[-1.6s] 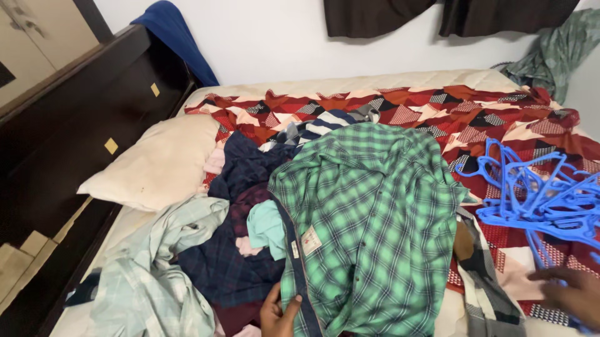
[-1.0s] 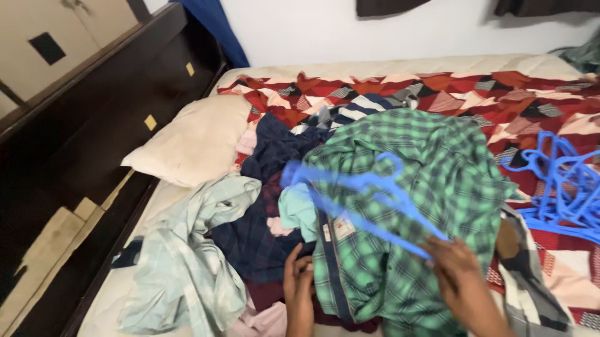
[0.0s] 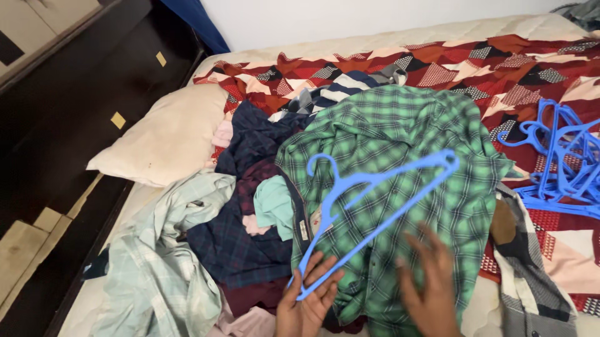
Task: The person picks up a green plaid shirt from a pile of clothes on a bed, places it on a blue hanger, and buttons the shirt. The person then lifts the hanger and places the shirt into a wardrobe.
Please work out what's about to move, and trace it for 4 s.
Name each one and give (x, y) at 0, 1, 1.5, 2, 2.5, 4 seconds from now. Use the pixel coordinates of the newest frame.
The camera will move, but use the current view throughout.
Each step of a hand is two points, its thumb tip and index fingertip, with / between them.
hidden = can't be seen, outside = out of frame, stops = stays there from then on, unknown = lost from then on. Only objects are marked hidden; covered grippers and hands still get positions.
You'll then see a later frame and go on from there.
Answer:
green plaid shirt: (394, 192) (397, 198) (397, 196) (396, 200) (394, 200) (440, 253)
blue plastic hanger: (367, 208) (378, 199) (358, 209) (332, 212) (323, 212) (306, 251)
left hand: (295, 270)/(321, 255) (318, 273)/(289, 254) (325, 276)/(318, 248) (348, 287)/(347, 278) (336, 287)/(339, 278) outside
right hand: (402, 265)/(409, 237) (400, 267)/(398, 246) (390, 247)/(401, 225) (350, 237)/(355, 218) (368, 304)/(367, 250) (510, 270)/(510, 250)

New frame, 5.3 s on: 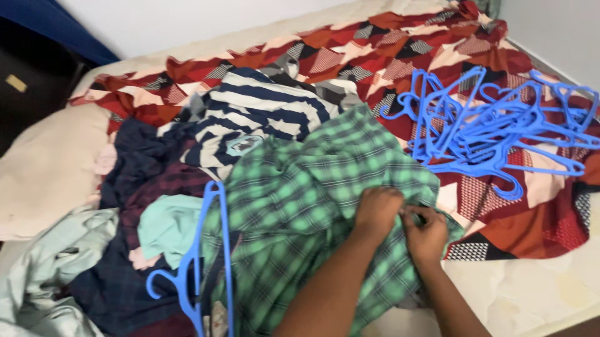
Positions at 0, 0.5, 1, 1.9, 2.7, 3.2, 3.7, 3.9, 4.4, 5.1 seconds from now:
green plaid shirt: (323, 220) (318, 219) (319, 218) (362, 245) (317, 263) (293, 273) (289, 253) (326, 238) (330, 235) (335, 231)
blue plastic hanger: (204, 271) (204, 271) (204, 271) (219, 289) (162, 294) (173, 294) (241, 302) (231, 290) (232, 284) (203, 276)
left hand: (397, 207)/(397, 207) (408, 244)/(401, 240) (379, 236)/(380, 234) (198, 278)/(163, 264) (121, 318)/(96, 279) (143, 309)/(137, 280) (230, 281)/(191, 261) (222, 289)/(189, 258) outside (222, 288)/(242, 284)
right hand: (403, 214)/(410, 208) (416, 240)/(423, 231) (396, 236)/(395, 231) (289, 257)/(286, 233) (206, 195)/(215, 181) (168, 200)/(178, 187) (181, 295)/(182, 281) outside/(258, 307) (265, 322)/(266, 307) (354, 295)/(330, 269)

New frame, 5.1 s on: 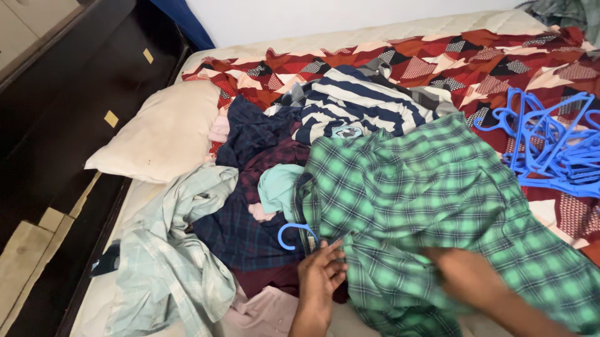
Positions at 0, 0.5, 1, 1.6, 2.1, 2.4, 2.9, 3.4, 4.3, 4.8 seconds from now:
green plaid shirt: (431, 215) (422, 219) (428, 214) (414, 218) (419, 213) (430, 210) (415, 218) (412, 212) (410, 209) (405, 209)
blue plastic hanger: (307, 234) (309, 237) (339, 254) (339, 254) (345, 255) (329, 215) stops
left hand: (325, 247)/(338, 247) (336, 259)/(323, 270) (320, 217)/(324, 206) (302, 210)/(304, 204) (317, 243)/(313, 227) (355, 305)/(357, 279) (363, 272)/(355, 259) (356, 246)/(333, 232) (340, 253)/(341, 235) (341, 250)/(348, 234)
right hand: (445, 276)/(420, 250) (536, 219)/(527, 194) (369, 258)/(371, 247) (498, 222)/(483, 210) (545, 228)/(535, 208) (392, 290)/(380, 277) (377, 232)/(391, 251) (372, 243)/(374, 240) (382, 230)/(379, 222) (367, 240)/(367, 224)

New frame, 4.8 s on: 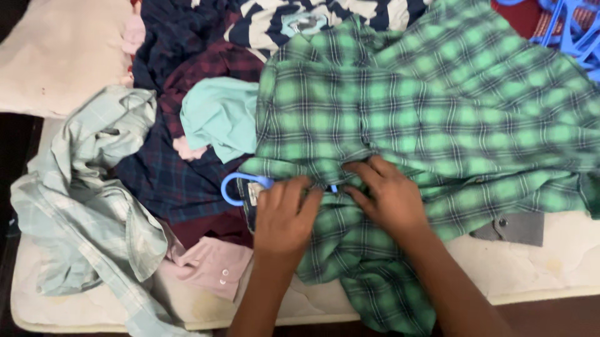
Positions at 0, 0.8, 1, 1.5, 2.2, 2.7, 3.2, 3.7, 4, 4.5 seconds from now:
left hand: (311, 208)/(317, 188) (332, 181)/(328, 175) (334, 184)/(327, 175) (334, 184)/(328, 177) (332, 177)/(326, 177) (332, 180)/(326, 180) (334, 187)/(327, 181) (332, 184)/(330, 180) (325, 182)/(329, 179) (332, 193)/(332, 185)
right hand: (348, 189)/(349, 168) (342, 194)/(349, 187) (338, 211)/(343, 201) (348, 216)/(348, 197) (341, 227)/(347, 212) (341, 213)/(347, 204) (343, 203)/(343, 195) (344, 196)/(344, 186) (347, 194)/(343, 182) (345, 194)/(343, 173)

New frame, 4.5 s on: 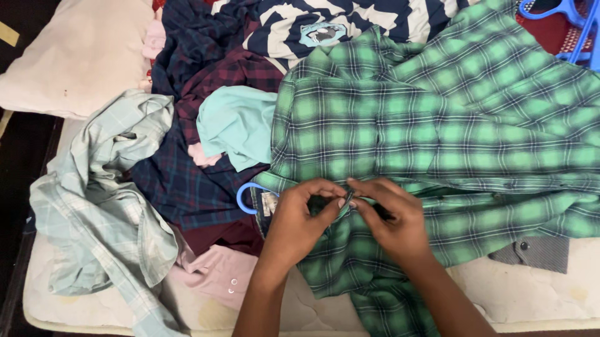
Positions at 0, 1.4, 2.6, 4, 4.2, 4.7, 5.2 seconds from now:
green plaid shirt: (417, 159) (414, 160) (387, 174) (406, 173) stops
blue plastic hanger: (253, 187) (253, 187) (219, 231) (224, 214) stops
left hand: (341, 203)/(341, 195) (344, 200)/(336, 192) (178, 224)/(172, 188) (354, 196)/(364, 191) (365, 196)/(367, 188) (364, 190)/(363, 178) (358, 184)/(366, 180)
right hand: (354, 204)/(353, 183) (362, 199)/(362, 197) (353, 234)/(354, 215) (367, 220)/(366, 209) (367, 221)/(369, 214) (373, 200)/(376, 191) (378, 203)/(375, 193)

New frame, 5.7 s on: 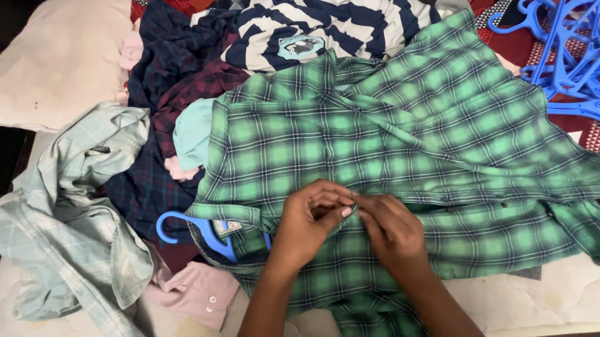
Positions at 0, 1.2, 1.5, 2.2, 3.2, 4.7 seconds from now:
green plaid shirt: (389, 183) (386, 173) (386, 177) (373, 170) (379, 169) (382, 168)
left hand: (350, 212)/(349, 195) (283, 221)/(292, 217) (305, 233)/(302, 209) (353, 203)/(349, 201) (346, 198)/(352, 195) (364, 198)/(365, 193)
right hand: (360, 211)/(357, 195) (375, 211)/(377, 205) (377, 218)/(369, 211) (362, 219)/(360, 207) (365, 207)/(361, 198) (378, 199)/(379, 196)

